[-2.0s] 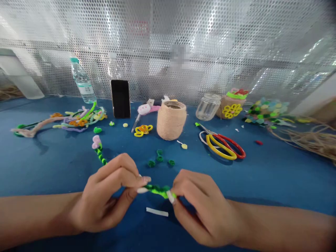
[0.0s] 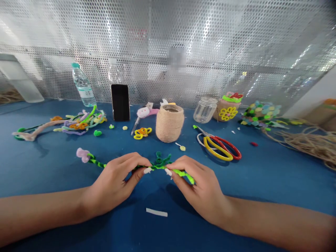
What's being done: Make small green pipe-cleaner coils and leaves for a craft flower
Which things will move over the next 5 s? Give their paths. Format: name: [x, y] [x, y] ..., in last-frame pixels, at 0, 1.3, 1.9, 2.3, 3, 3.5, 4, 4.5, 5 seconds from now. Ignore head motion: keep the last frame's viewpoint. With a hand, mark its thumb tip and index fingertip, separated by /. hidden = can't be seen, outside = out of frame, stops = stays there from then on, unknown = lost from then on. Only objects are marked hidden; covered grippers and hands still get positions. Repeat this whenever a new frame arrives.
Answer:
lilac pipe-cleaner flower with two-tone green stem: [153, 167] [150, 182] [157, 189] [150, 187] [157, 176] [157, 183] [151, 168] [156, 178] [155, 169]
left hand: [145, 166]/[151, 168] [137, 176]/[147, 181] [144, 182]/[155, 191] [139, 180]/[147, 186] [147, 172]/[155, 172] [146, 179]/[153, 181] [143, 168]/[147, 169] [141, 177]/[156, 179] [145, 170]/[151, 168]
right hand: [173, 173]/[166, 173] [168, 192]/[166, 200] [174, 172]/[174, 182] [168, 188]/[169, 197] [176, 174]/[175, 184] [177, 176]/[175, 183] [171, 187]/[166, 191] [177, 167]/[174, 171] [177, 174]/[172, 176]

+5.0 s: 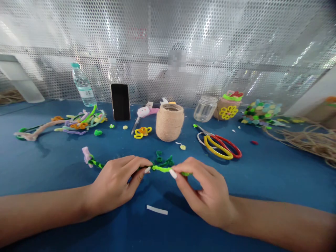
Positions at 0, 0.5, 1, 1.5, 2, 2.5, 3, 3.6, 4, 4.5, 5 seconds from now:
lilac pipe-cleaner flower with two-tone green stem: [155, 168] [155, 185] [151, 170] [158, 188] [160, 174] [157, 166] [160, 194] [155, 180] [175, 178] [200, 140] [260, 184]
left hand: [145, 169]/[151, 167] [138, 178]/[149, 187] [140, 167]/[146, 168] [143, 188]/[156, 184] [141, 172]/[154, 172] [139, 170]/[146, 172] [144, 195]/[157, 193] [141, 185]/[152, 177] [152, 181]/[168, 175] [200, 140]/[195, 158] [225, 166]/[237, 172]
right hand: [177, 172]/[172, 174] [173, 164]/[173, 170] [163, 198]/[159, 198] [177, 187]/[170, 186] [183, 157]/[180, 164] [165, 193]/[165, 198] [177, 173]/[175, 178] [173, 218]/[167, 218] [211, 159]/[204, 167] [208, 189]/[200, 193] [264, 101]/[251, 117]

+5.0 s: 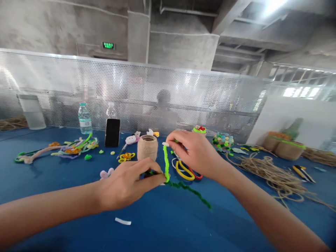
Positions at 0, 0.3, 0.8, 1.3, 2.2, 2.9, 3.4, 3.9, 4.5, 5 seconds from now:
lilac pipe-cleaner flower with two-tone green stem: [167, 180] [164, 145] [153, 136] [156, 143] [140, 120] [156, 132] [150, 149] [159, 149] [146, 133] [156, 151]
left hand: [154, 172]/[162, 176] [151, 148]/[163, 148] [145, 135]/[150, 137] [150, 148]/[157, 147] [137, 125]/[140, 132] [146, 138]/[153, 141] [139, 148]/[146, 151] [143, 148]/[144, 155] [134, 138]/[136, 137] [148, 148]/[152, 148]
right hand: [168, 141]/[168, 148] [172, 139]/[170, 145] [158, 157]/[155, 160] [178, 129]/[179, 135] [160, 147]/[161, 150] [168, 136]/[168, 143] [169, 138]/[171, 146] [186, 118]/[188, 126] [171, 154]/[182, 163] [176, 129]/[178, 136]

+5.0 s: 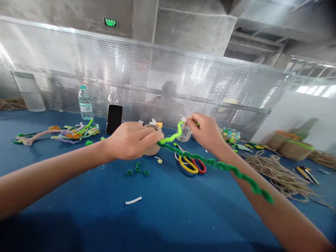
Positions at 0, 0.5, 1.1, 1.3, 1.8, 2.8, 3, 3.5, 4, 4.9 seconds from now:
lilac pipe-cleaner flower with two-tone green stem: [163, 142] [150, 118] [151, 108] [148, 108] [164, 155] [159, 158] [163, 171] [161, 118] [132, 108] [137, 109]
left hand: [156, 138]/[160, 139] [141, 122]/[145, 121] [143, 114]/[144, 122] [142, 109]/[142, 118] [152, 151]/[155, 156] [155, 158]/[152, 166] [158, 172]/[156, 180] [151, 123]/[156, 134] [134, 109]/[135, 118] [137, 106]/[142, 106]
right hand: [186, 120]/[187, 127] [177, 132]/[180, 141] [188, 129]/[194, 139] [173, 147]/[182, 159] [194, 113]/[197, 122] [200, 159]/[207, 176] [189, 137]/[188, 153] [177, 127]/[176, 133] [174, 134]/[172, 141] [199, 117]/[198, 125]

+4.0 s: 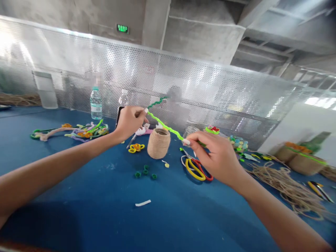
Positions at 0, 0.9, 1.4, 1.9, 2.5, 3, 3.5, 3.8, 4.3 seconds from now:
lilac pipe-cleaner flower with two-tone green stem: [149, 112] [152, 113] [158, 121] [155, 114] [165, 133] [170, 147] [171, 150] [173, 152] [170, 153]
left hand: [148, 113]/[148, 121] [151, 111]/[156, 111] [159, 122]/[153, 122] [157, 108]/[153, 116] [172, 125]/[171, 128] [184, 135]/[181, 144] [180, 136]/[178, 148] [182, 142]/[176, 149] [174, 139]/[173, 147]
right hand: [189, 140]/[187, 147] [213, 124]/[211, 133] [218, 119]/[217, 129] [156, 179]/[154, 188] [200, 125]/[200, 129] [182, 142]/[185, 146] [194, 129]/[195, 134] [205, 122]/[206, 128] [195, 127]/[197, 133]

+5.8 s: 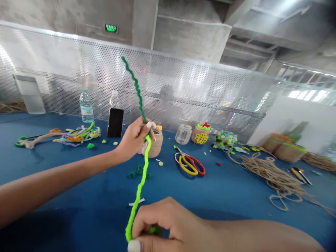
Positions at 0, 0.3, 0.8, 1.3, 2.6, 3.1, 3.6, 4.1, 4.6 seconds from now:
lilac pipe-cleaner flower with two-tone green stem: [148, 137] [145, 130] [138, 120] [138, 117] [164, 141] [162, 134] [156, 120] [154, 120] [151, 126]
left hand: [154, 123]/[153, 130] [152, 117]/[151, 125] [142, 113]/[135, 114] [137, 112]/[130, 114] [164, 134]/[171, 148] [160, 141]/[170, 130] [150, 133]/[162, 117] [153, 121]/[155, 129] [151, 121]/[152, 125]
right hand: outside/[143, 251] [158, 203]/[162, 207] [193, 133]/[199, 136] [197, 131]/[201, 133] [213, 108]/[218, 111] [209, 110]/[214, 111] [214, 108]/[218, 110] [216, 108]/[222, 110] [204, 135]/[200, 128]

